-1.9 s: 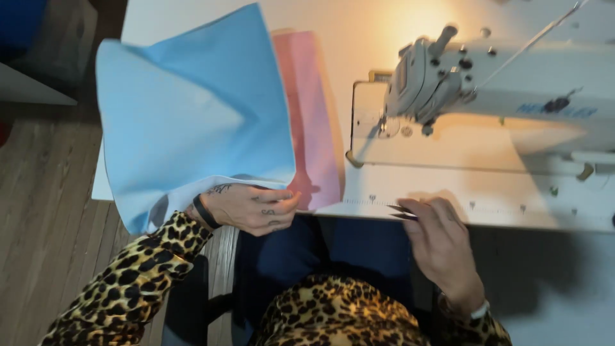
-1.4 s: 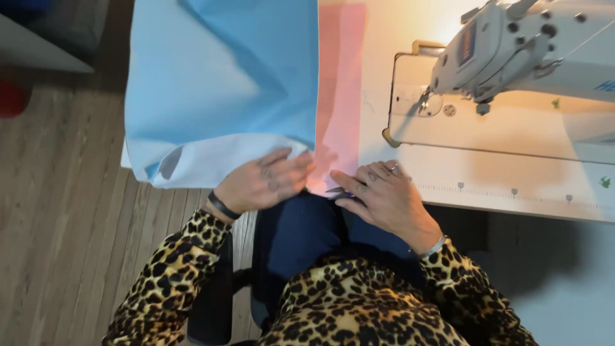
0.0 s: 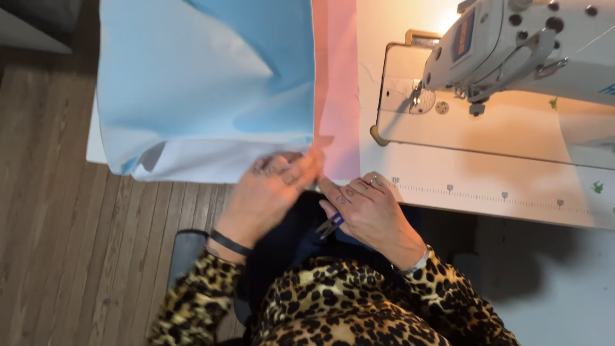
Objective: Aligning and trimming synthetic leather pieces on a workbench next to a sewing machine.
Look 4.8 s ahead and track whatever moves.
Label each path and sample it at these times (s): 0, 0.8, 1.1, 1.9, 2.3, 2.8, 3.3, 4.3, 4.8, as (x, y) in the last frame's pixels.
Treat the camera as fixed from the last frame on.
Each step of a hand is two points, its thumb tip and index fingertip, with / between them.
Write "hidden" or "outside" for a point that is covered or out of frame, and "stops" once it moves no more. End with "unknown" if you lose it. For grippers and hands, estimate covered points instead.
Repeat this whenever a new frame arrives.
blue, pink and white synthetic leather piece: (226, 72) (233, 67) (232, 68) (247, 69) (248, 58) (251, 43) (250, 60) (268, 74) (262, 101)
blue-handled thread snips: (332, 225) (329, 222) (336, 211) (326, 190) (325, 181) (368, 187) (414, 194) (379, 216) (389, 216)
left hand: (295, 184)/(318, 156) (282, 188)/(302, 170) (285, 179)/(298, 168) (178, 138)/(189, 135) (158, 126)/(162, 106) (155, 126)/(154, 100) (296, 177)/(319, 169) (320, 187)/(323, 178) (317, 200)/(319, 190)
right hand: (326, 199)/(326, 175) (324, 197)/(320, 169) (321, 213)/(323, 165) (318, 181)/(308, 158) (308, 181)/(308, 156) (227, 201)/(239, 161) (408, 207)/(414, 192) (361, 215)/(374, 196) (375, 216)/(387, 205)

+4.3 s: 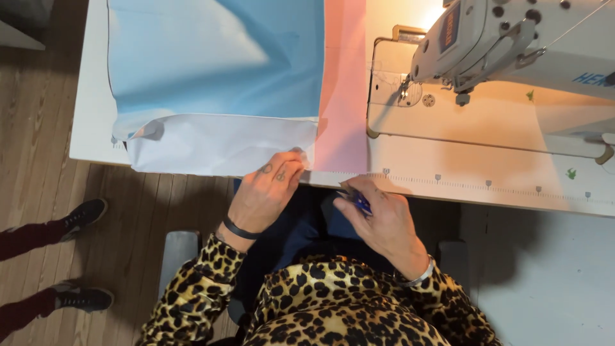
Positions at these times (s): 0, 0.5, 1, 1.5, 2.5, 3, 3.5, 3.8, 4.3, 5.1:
blue, pink and white synthetic leather piece: (235, 62) (230, 89) (232, 106) (227, 107) (232, 76) (229, 74) (228, 80) (223, 92) (188, 85) (209, 74)
blue-handled thread snips: (357, 199) (363, 201) (363, 221) (370, 177) (318, 185) (322, 186) (299, 208) (341, 156) (304, 172) (361, 155)
left hand: (297, 175)/(299, 165) (294, 187)/(294, 176) (316, 190)/(305, 187) (308, 161)/(289, 164) (293, 166)/(285, 159) (270, 171)/(264, 166) (257, 179)/(254, 171) (93, 169)/(77, 150) (70, 180)/(68, 177) (127, 197)/(111, 187)
right hand: (339, 199)/(351, 180) (353, 200)/(363, 187) (350, 217)/(366, 203) (359, 174)/(356, 170) (310, 178)/(314, 174) (300, 183)/(311, 170) (307, 199)/(297, 183) (321, 151)/(320, 142) (300, 147)/(295, 139) (359, 142)/(376, 127)

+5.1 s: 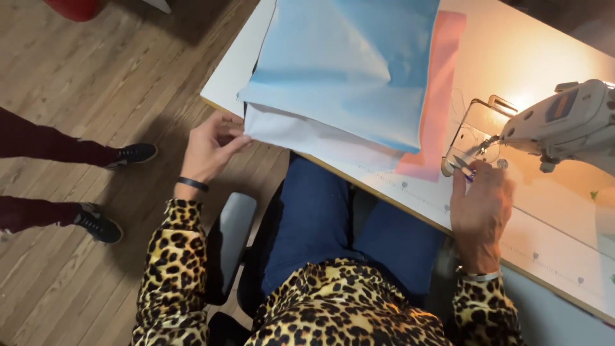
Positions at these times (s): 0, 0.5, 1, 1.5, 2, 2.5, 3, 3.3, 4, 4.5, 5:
blue, pink and white synthetic leather piece: (354, 72) (346, 61) (344, 69) (343, 69) (344, 68) (342, 67) (342, 68) (344, 77) (357, 74) (359, 65) (359, 65)
blue-handled thread snips: (464, 169) (478, 174) stops
left hand: (244, 132)/(237, 119) (240, 119)/(225, 117) (234, 113)/(218, 114) (231, 108)/(215, 111) (231, 109)/(216, 112) (231, 110)/(217, 113) (231, 111)/(218, 113) (232, 111)/(225, 104) (243, 95)/(232, 91) (209, 96)/(200, 89) (215, 92)/(206, 86)
right hand: (452, 166)/(470, 160) (385, 172)/(392, 163) (377, 188)/(368, 169) (376, 187)/(367, 168) (375, 186)/(368, 168) (375, 187)/(367, 167) (376, 187)/(368, 168) (374, 179)/(378, 171) (374, 170)/(378, 165) (443, 165)/(448, 162) (422, 166)/(427, 163)

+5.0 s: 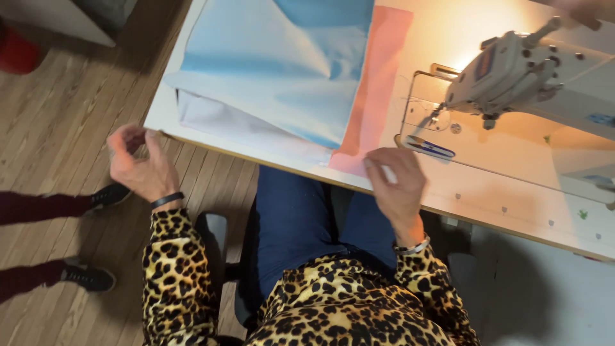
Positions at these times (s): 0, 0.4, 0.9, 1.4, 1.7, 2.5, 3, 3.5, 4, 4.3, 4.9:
blue, pink and white synthetic leather piece: (286, 67) (285, 72) (287, 72) (288, 73) (289, 77) (293, 88) (297, 85) (295, 94) (304, 95) (300, 89) (294, 85)
left hand: (150, 134)/(138, 130) (153, 134)/(141, 131) (155, 133)/(146, 129) (198, 141)/(200, 126) (199, 139)/(194, 129) (269, 184)/(284, 171) (295, 176)/(309, 163) (315, 179)/(316, 164) (309, 174)/(319, 162) (306, 165)/(316, 151) (307, 164)/(318, 147)
right hand: (369, 161)/(372, 157) (349, 171)/(350, 166) (348, 170)/(352, 166) (346, 175)/(348, 167) (327, 175)/(343, 161) (344, 185)/(334, 173) (341, 173)/(340, 157) (342, 170)/(343, 139) (343, 175)/(341, 148) (343, 177)/(361, 153) (339, 176)/(335, 160)

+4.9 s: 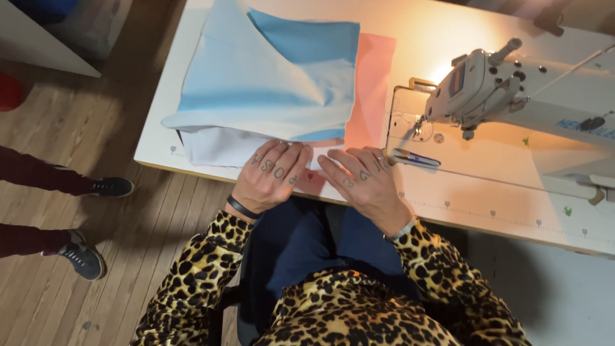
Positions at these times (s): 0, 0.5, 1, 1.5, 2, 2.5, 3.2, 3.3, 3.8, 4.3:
blue, pink and white synthetic leather piece: (281, 85) (283, 86) (283, 85) (286, 87) (271, 89) (272, 80) (253, 67) (254, 66) (255, 74) (255, 68)
blue-handled thread snips: (417, 159) (417, 159) (417, 159) (417, 159) (417, 159) (417, 159) (417, 159) (417, 159) (417, 159) (450, 171)
left hand: (296, 161)/(305, 143) (304, 169)/(309, 148) (300, 177)/(315, 159) (289, 178)/(314, 168) (220, 172)/(228, 146) (240, 166)/(244, 147) (196, 151)/(194, 129) (197, 150)/(195, 129) (260, 170)/(266, 158) (301, 161)/(299, 151)
right hand: (328, 171)/(323, 156) (344, 168)/(332, 150) (345, 175)/(326, 162) (354, 188)/(329, 175) (351, 183)/(346, 159) (319, 189)/(312, 170) (322, 182)/(314, 163) (323, 181)/(315, 162) (430, 168)/(431, 153) (436, 184)/(439, 174)

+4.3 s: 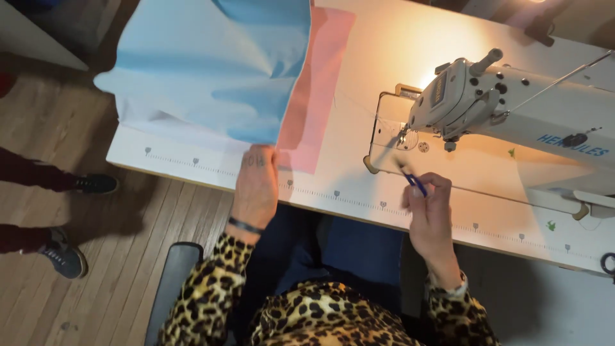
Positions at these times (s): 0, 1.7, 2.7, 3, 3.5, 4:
blue, pink and white synthetic leather piece: (226, 72) (234, 85) (239, 45) (218, 33) outside hidden
blue-handled thread snips: (413, 180) (388, 183) (460, 193) (464, 197) (466, 201) (458, 194)
left hand: (274, 166)/(272, 156) (51, 229)/outside (147, 4)/(145, 17) outside/(121, 14) (27, 32)/(32, 47) (28, 34)/(26, 39)
right hand: (410, 191)/(414, 181) (384, 194)/(392, 183) (453, 200)/(466, 201) (457, 201)/(469, 207) (461, 202)/(472, 212) (452, 195)/(463, 202)

